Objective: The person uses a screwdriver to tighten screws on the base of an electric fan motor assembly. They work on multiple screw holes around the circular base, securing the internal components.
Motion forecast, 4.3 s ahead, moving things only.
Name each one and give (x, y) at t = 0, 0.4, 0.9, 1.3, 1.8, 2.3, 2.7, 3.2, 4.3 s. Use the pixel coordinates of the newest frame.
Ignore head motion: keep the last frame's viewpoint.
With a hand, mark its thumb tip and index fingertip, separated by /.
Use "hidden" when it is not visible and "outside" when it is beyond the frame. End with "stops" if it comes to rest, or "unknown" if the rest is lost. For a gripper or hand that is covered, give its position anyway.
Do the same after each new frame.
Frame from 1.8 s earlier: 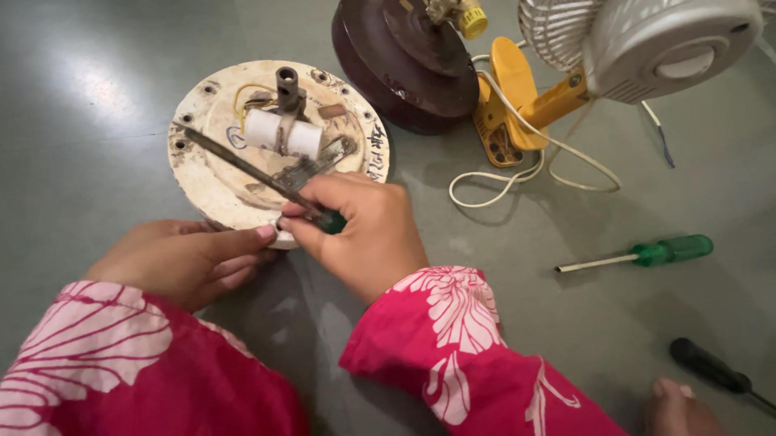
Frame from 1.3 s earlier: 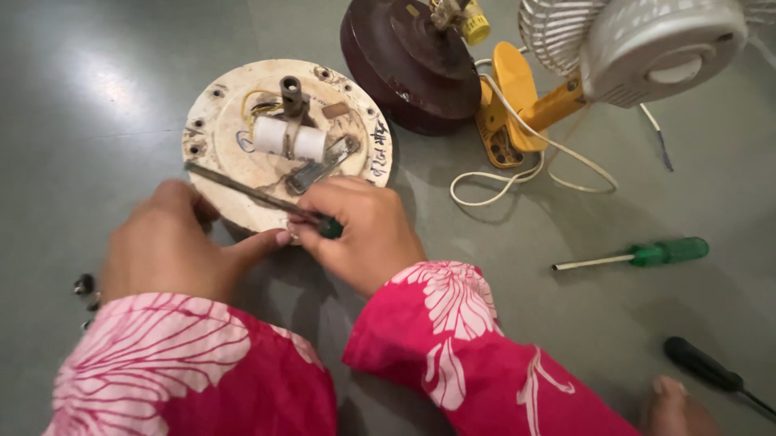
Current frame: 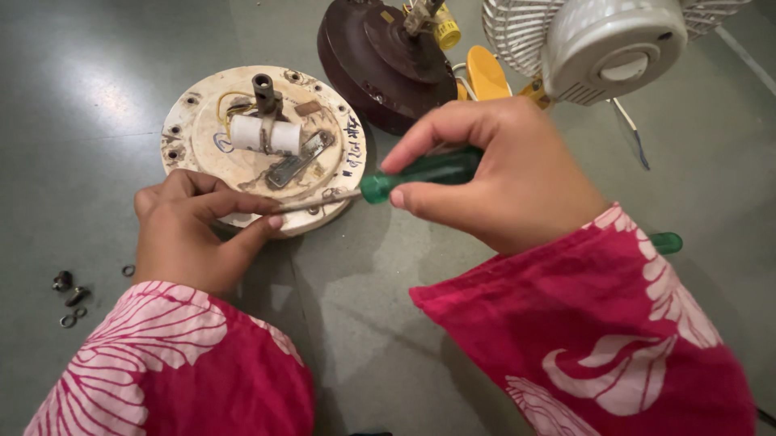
green-handled flat screwdriver: (376, 189) (387, 155) (408, 131) (379, 135) (341, 148) (329, 155) (332, 157) (336, 154) (314, 155)
small dark screw: (274, 211) (249, 199) (215, 184) (187, 171) (206, 200) (192, 184) (179, 178) (190, 191) hidden
left hand: (273, 230)/(269, 206) (278, 222)/(271, 208) (276, 213)/(261, 198) (167, 156)/(165, 158) (190, 180)/(179, 191) (173, 176)/(170, 172) (160, 177)/(149, 170) (172, 184)/(162, 179) (202, 187)/(200, 172)
right hand: (402, 201)/(398, 176) (413, 161)/(418, 140) (440, 134)/(461, 112) (422, 135)/(436, 120) (384, 145)/(393, 129) (371, 153)/(381, 138) (372, 155)/(382, 139) (375, 151)/(384, 139) (346, 149)/(372, 117)

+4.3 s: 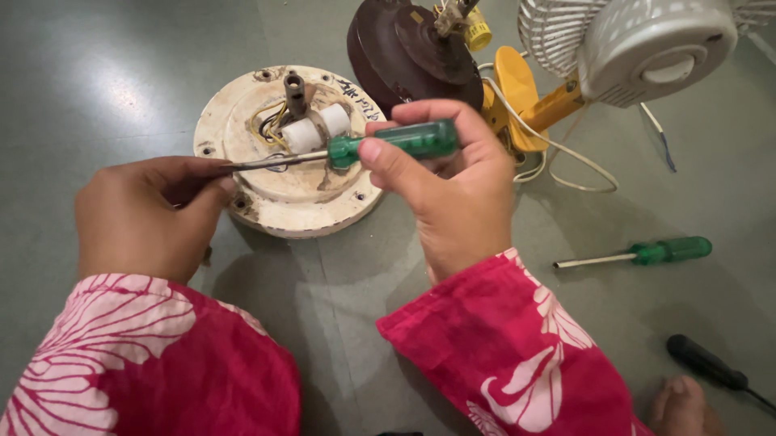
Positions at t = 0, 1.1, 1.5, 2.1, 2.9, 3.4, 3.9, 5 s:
green-handled flat screwdriver: (337, 153) (289, 118) (282, 127) (334, 124) (340, 179) (348, 199) (358, 194) (358, 190)
small dark screw: hidden (236, 188) (248, 192) (204, 141) (214, 183) (196, 183) (226, 187) hidden
left hand: (223, 182)/(221, 167) (237, 195)/(224, 180) (241, 197)/(230, 181) (186, 146)/(200, 144) (199, 184)/(193, 169) (181, 182)/(174, 168) (210, 188)/(202, 175) (250, 207)/(246, 191)
right hand: (370, 147)/(396, 115) (288, 100)/(315, 34) (269, 113)/(290, 42) (344, 80)/(385, 32) (348, 139)/(366, 101) (368, 158)/(383, 132) (374, 149)/(387, 124) (373, 145)/(389, 120)

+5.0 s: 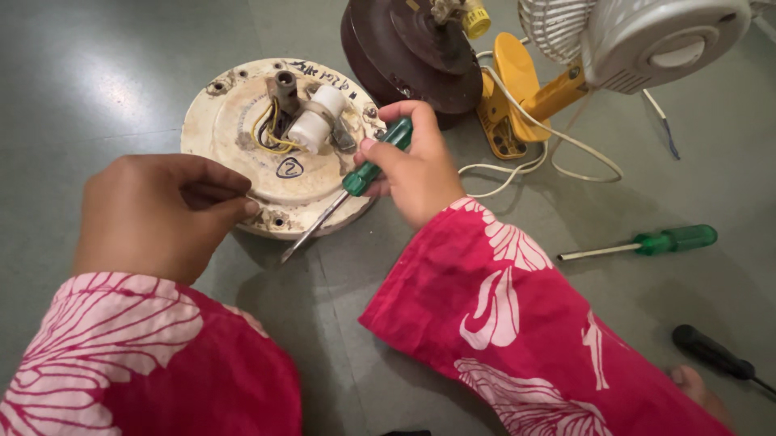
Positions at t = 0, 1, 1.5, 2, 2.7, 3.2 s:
green-handled flat screwdriver: (353, 187) (334, 125) (312, 129) (295, 131) (286, 135) (272, 105)
small dark screw: hidden (247, 202) (253, 206) (258, 207) (266, 219) (264, 211)
left hand: (243, 206)/(239, 190) (239, 210)/(238, 194) (245, 216)/(240, 202) (252, 216)/(252, 205) (275, 229)/(261, 211) (270, 221)/(260, 213)
right hand: (367, 141)/(382, 115) (352, 84)/(384, 32) (308, 90)/(336, 25) (285, 100)/(313, 26) (256, 125)/(289, 53) (247, 52)/(235, 12)

